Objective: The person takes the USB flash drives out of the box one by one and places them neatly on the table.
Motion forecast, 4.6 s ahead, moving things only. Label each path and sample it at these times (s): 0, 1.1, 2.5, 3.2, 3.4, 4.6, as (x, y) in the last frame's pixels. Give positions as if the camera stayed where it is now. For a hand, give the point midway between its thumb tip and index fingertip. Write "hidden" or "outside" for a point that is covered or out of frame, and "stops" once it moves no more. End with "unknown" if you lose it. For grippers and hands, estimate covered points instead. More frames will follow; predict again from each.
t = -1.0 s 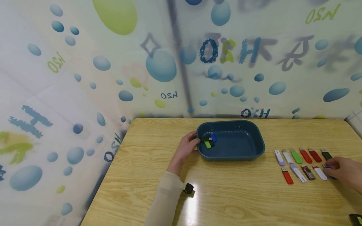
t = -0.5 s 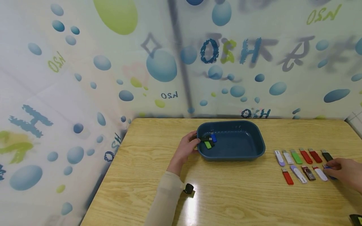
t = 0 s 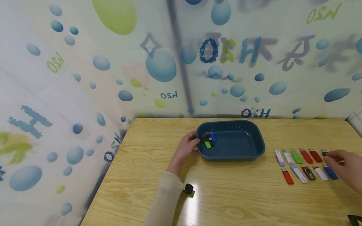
black USB flash drive: (205, 139) (205, 139) (205, 139) (205, 140) (206, 139) (223, 138)
right hand: (327, 156) (240, 140) (203, 139) (202, 142) (204, 143) (218, 137)

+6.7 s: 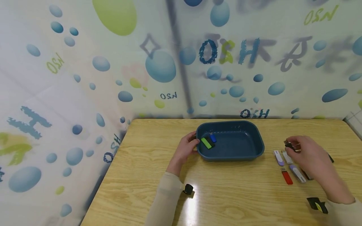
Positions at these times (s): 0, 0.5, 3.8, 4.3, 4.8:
black USB flash drive: (291, 146) (315, 151) (340, 173) stops
right hand: (284, 146) (310, 151) unknown

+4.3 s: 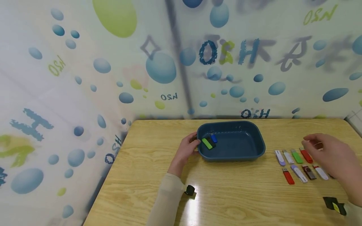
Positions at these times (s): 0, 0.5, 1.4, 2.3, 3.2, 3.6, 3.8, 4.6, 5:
green USB flash drive: (207, 144) (207, 144) (207, 144) (207, 144) (204, 143) (205, 146) (205, 146) (211, 139) (221, 134)
right hand: (303, 141) (257, 134) (213, 138) (203, 143) (203, 144) (202, 146) (204, 147) (208, 142) (218, 137)

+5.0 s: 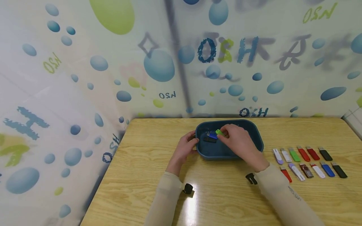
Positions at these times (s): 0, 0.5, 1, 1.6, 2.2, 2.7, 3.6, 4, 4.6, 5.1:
green USB flash drive: (219, 132) (241, 125) (260, 127) (270, 129) (270, 133) (269, 137) (271, 141) stops
right hand: (217, 136) (238, 129) (256, 126) (266, 127) (268, 133) (266, 138) (268, 140) (267, 140) (258, 123) (230, 128)

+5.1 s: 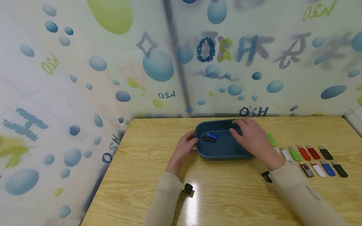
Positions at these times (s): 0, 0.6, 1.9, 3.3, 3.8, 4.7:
black USB flash drive: (209, 139) (209, 139) (208, 140) (226, 128) (242, 128) (269, 126)
right hand: (230, 128) (206, 137) (206, 142) (219, 130) (234, 129) (266, 129)

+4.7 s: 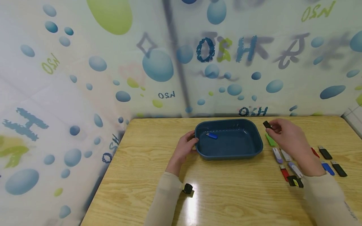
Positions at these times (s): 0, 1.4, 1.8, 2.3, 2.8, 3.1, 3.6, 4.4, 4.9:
black USB flash drive: (268, 126) (279, 134) (278, 136) (277, 137) stops
right hand: (265, 129) (280, 136) (277, 141) (276, 141) (275, 141) (275, 142) (276, 141) (234, 126) (215, 134)

